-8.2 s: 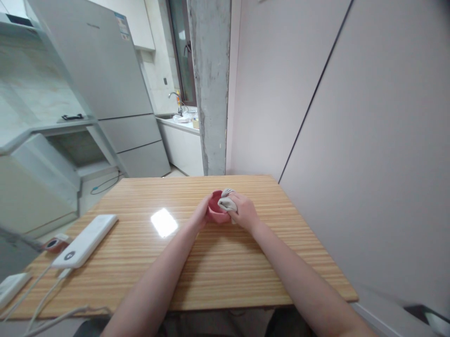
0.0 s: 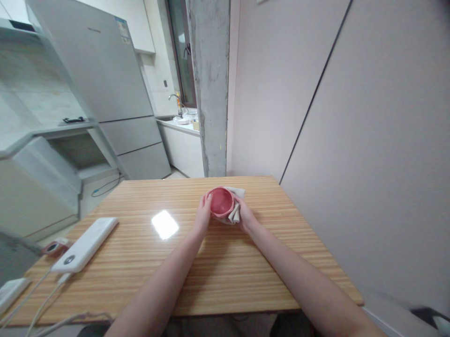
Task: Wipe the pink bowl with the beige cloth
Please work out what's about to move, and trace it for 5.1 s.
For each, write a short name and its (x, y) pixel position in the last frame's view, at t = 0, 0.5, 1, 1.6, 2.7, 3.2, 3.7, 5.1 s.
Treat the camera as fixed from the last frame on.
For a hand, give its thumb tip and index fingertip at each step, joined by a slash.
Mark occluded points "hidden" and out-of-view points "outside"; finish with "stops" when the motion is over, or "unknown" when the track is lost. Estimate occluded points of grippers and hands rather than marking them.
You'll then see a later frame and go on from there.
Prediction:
pink bowl: (221, 203) (218, 198) (206, 195) (254, 183) (272, 189) stops
beige cloth: (234, 208) (231, 214) (223, 222) (228, 224) (223, 220) (212, 205) (214, 206) (280, 231)
left hand: (212, 193)/(211, 192) (209, 191)/(212, 193) (194, 190)/(196, 188) (230, 210)/(226, 198) (217, 201)/(215, 200) (183, 199)/(180, 198) (190, 208)/(188, 195) (214, 202)/(212, 209)
right hand: (232, 195)/(226, 195) (232, 199)/(226, 198) (223, 208)/(218, 210) (246, 191)/(251, 192) (240, 227)/(243, 224) (241, 200)/(243, 190) (241, 210)/(238, 204) (278, 229)/(278, 223)

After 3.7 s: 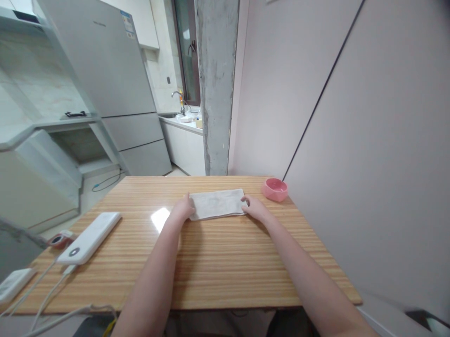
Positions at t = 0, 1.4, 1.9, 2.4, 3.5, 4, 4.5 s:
pink bowl: (276, 190) (276, 190) (276, 190) (276, 190) (220, 194) (142, 192) (143, 197)
beige cloth: (217, 204) (282, 230) (290, 234) (290, 234) (290, 234) hidden hidden
left hand: (193, 206)/(191, 193) (217, 201)/(215, 207) (219, 207)/(218, 210) (220, 209)/(222, 205) (222, 207)/(220, 206) (155, 197)/(152, 197) (166, 199)/(156, 189)
right hand: (243, 209)/(240, 203) (280, 229)/(279, 223) (220, 201)/(216, 194) (225, 199)/(223, 186) (227, 206)/(224, 198) unknown

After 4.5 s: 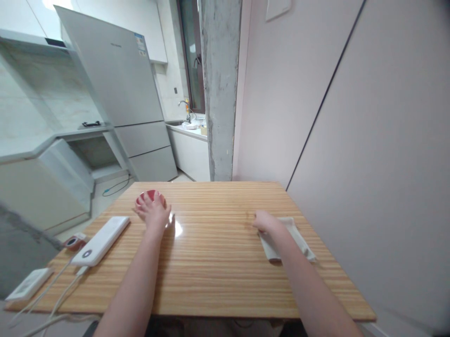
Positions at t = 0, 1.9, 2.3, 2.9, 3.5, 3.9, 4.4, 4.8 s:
pink bowl: (150, 202) (150, 202) (150, 202) (150, 202) (218, 195) (229, 208) stops
beige cloth: hidden (146, 235) (146, 235) (146, 235) (146, 235) (146, 235) (152, 233) (179, 226)
left hand: (172, 203)/(163, 194) (225, 211)/(226, 214) (231, 218)/(235, 215) (175, 192)/(167, 188) (218, 205)/(220, 206) (231, 220)/(233, 218) (137, 233)/(140, 223) (179, 217)/(175, 201)

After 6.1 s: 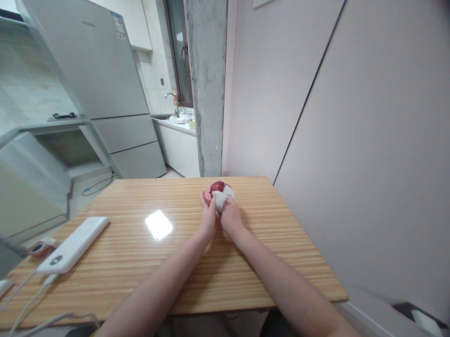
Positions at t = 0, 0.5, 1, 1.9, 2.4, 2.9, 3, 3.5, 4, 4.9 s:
pink bowl: (217, 196) (207, 196) stops
beige cloth: (223, 198) (214, 204) stops
right hand: (215, 207)/(211, 199) (213, 211)/(209, 212) stops

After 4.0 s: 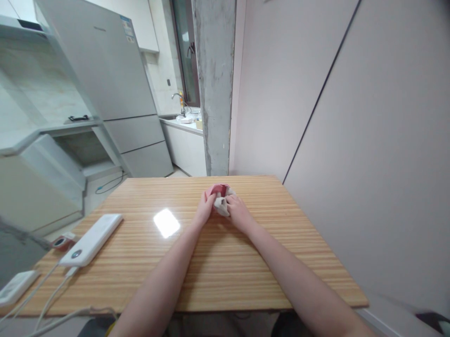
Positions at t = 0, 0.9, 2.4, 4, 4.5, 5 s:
beige cloth: (224, 203) (223, 202) (253, 185) (224, 201) stops
right hand: (223, 211)/(219, 207) (223, 210)/(219, 210) (246, 194)/(244, 187) (220, 212)/(217, 199) (221, 212)/(218, 200) (223, 211)/(221, 202)

